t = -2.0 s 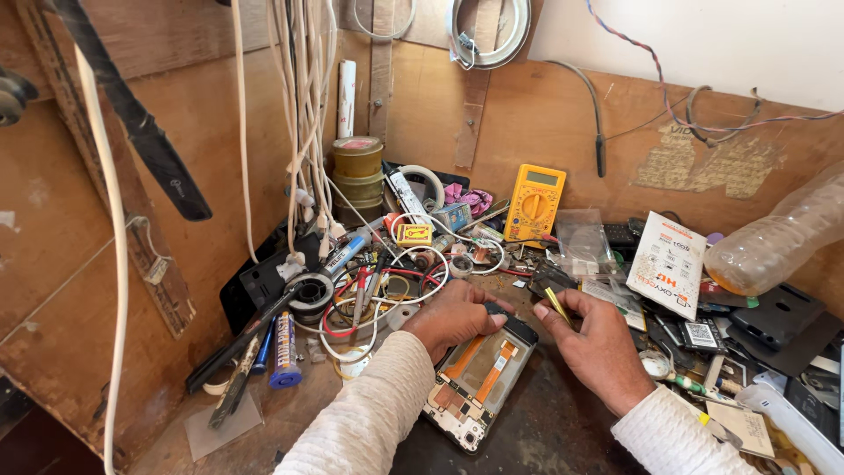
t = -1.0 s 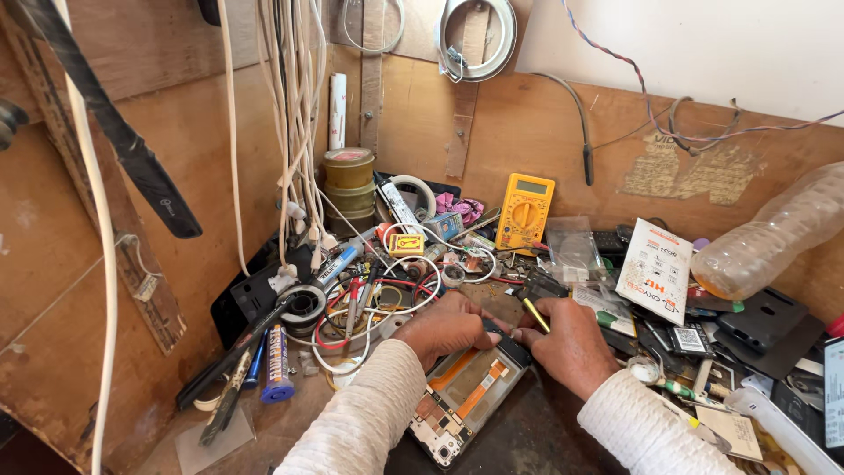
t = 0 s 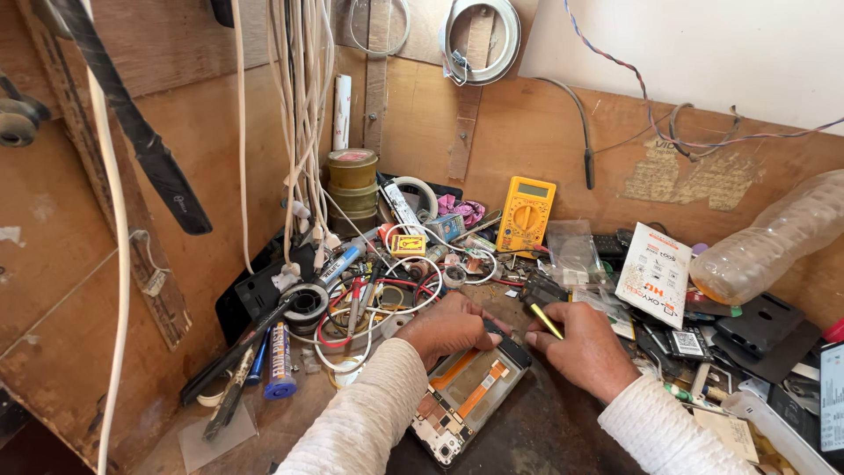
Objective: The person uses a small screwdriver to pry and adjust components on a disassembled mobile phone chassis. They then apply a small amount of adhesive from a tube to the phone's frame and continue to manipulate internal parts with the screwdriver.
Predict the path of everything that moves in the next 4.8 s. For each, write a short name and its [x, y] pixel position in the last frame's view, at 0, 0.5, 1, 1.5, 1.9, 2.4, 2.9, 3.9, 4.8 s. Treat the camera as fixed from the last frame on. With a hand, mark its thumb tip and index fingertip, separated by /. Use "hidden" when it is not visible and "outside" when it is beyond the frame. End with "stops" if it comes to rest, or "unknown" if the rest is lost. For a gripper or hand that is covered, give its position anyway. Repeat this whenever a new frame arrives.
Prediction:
left hand: [494, 344]/[504, 334] [491, 347]/[505, 337] [500, 339]/[510, 328] [498, 330]/[494, 319] [500, 332]/[505, 324] stops
right hand: [530, 338]/[539, 330] [520, 343]/[522, 333] [525, 315]/[525, 318] [517, 328]/[512, 328] [515, 331]/[513, 330] [522, 330]/[521, 332] [515, 329]/[517, 333] [518, 329]/[527, 325] [516, 329]/[524, 327]

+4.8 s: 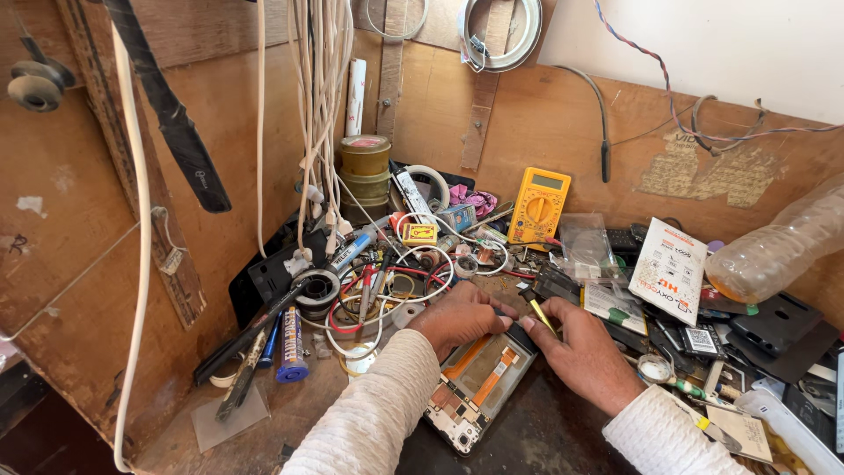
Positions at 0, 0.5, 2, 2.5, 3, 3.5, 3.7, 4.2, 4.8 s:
small yellow-green screwdriver with black cap: [543, 317] [578, 287] [569, 301] [566, 301] [566, 302] [561, 298] stops
right hand: [524, 322]/[532, 321] [561, 288]/[553, 296] [566, 302]/[589, 267] [565, 303]/[588, 269] [564, 302]/[586, 268] [553, 295]/[579, 282] [549, 296]/[562, 267] [542, 297]/[561, 276] [549, 293]/[575, 289]

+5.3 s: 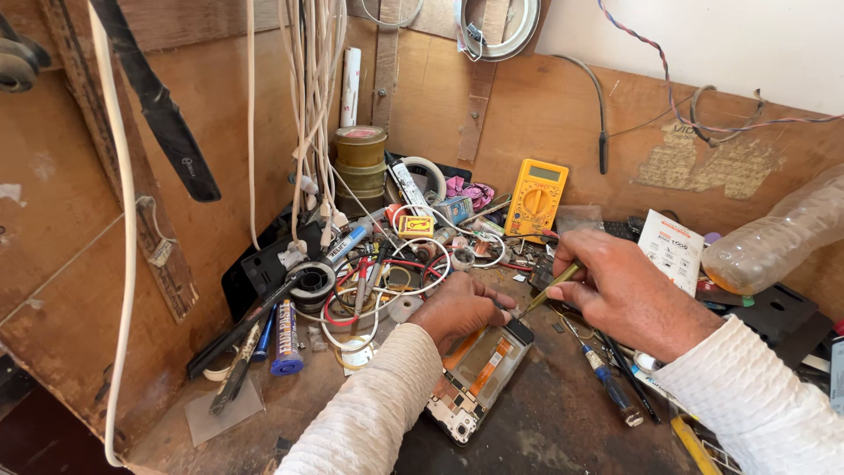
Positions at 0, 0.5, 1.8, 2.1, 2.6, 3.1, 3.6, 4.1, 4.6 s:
right hand: [547, 292]/[561, 269] [534, 301]/[562, 287] [539, 297]/[563, 290] [538, 294]/[556, 288] [531, 278]/[545, 264] [541, 284]/[554, 263] [530, 286]/[557, 277] [533, 288]/[563, 271] [533, 288]/[548, 260]

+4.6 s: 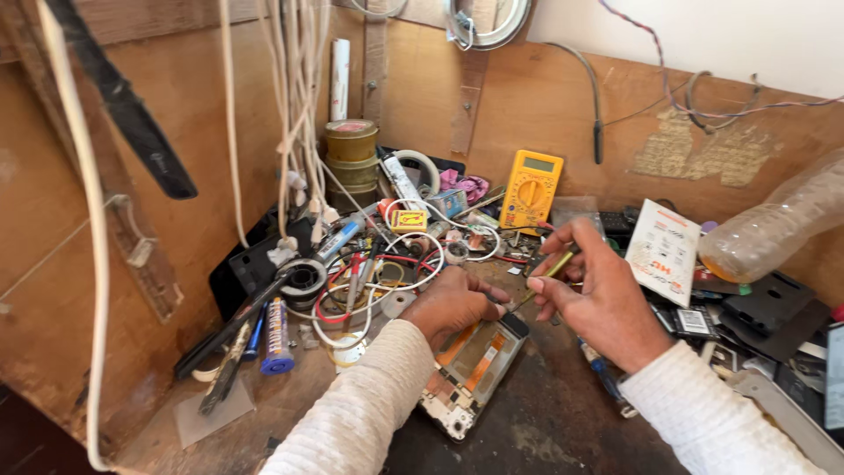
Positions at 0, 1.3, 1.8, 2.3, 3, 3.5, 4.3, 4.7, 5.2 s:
right hand: [528, 281]/[543, 252] [532, 286]/[555, 268] [534, 297]/[548, 279] [540, 300]/[550, 284] [540, 295]/[565, 283] [533, 295]/[547, 269] [532, 293]/[564, 283] [537, 292]/[557, 281] [529, 298]/[549, 279]

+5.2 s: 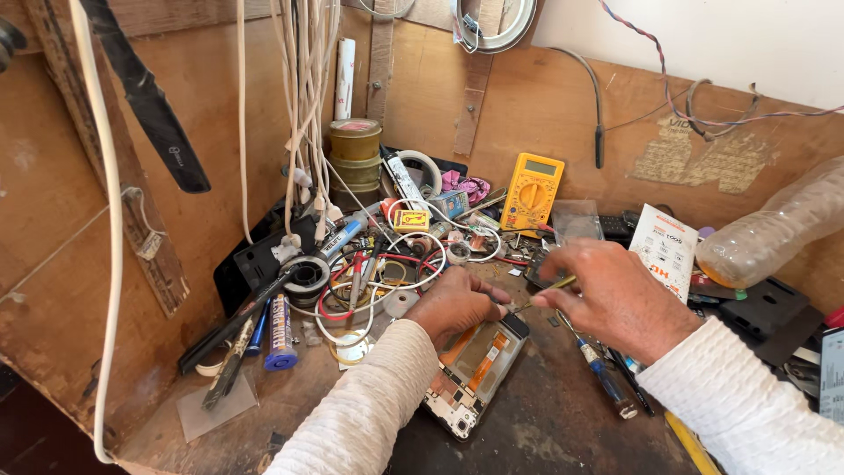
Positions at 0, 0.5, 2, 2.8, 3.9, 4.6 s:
disassembled phone chassis with orange flex cables: [477, 369] [477, 369] [476, 368] [479, 369] [471, 362] [453, 351]
small yellow-green screwdriver with black cap: [550, 290] [550, 290] [551, 291] [546, 292] [552, 298] [599, 346]
left hand: [503, 315]/[506, 304] [502, 315]/[505, 304] [502, 313]/[505, 304] [503, 314]/[505, 304] [497, 311]/[500, 303] [486, 302]/[482, 294]
right hand: [528, 300]/[549, 281] [535, 303]/[543, 280] [528, 302]/[542, 277] [529, 298]/[549, 286] [538, 305]/[559, 299] [602, 350]/[606, 340]

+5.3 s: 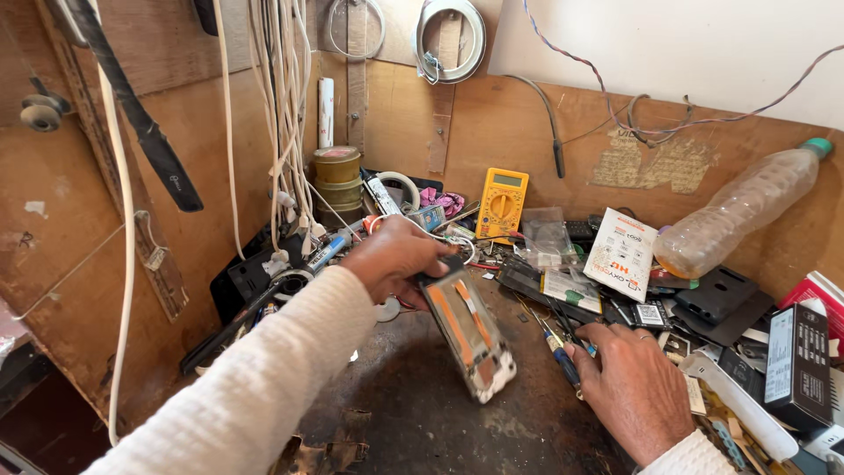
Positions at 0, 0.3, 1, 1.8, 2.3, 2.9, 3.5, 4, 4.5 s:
disassembled phone chassis with orange flex cables: [466, 330] [456, 296] [483, 327] [462, 350] [462, 361] stops
left hand: [442, 265]/[450, 256] [412, 275]/[419, 258] [459, 339]/[457, 324] [480, 302]/[465, 277] [482, 313]/[466, 291] stops
right hand: [570, 352]/[582, 335] [559, 331]/[564, 322] [505, 338]/[502, 341] [488, 353]/[492, 359] [520, 322]/[507, 337] [510, 322]/[504, 332] stops

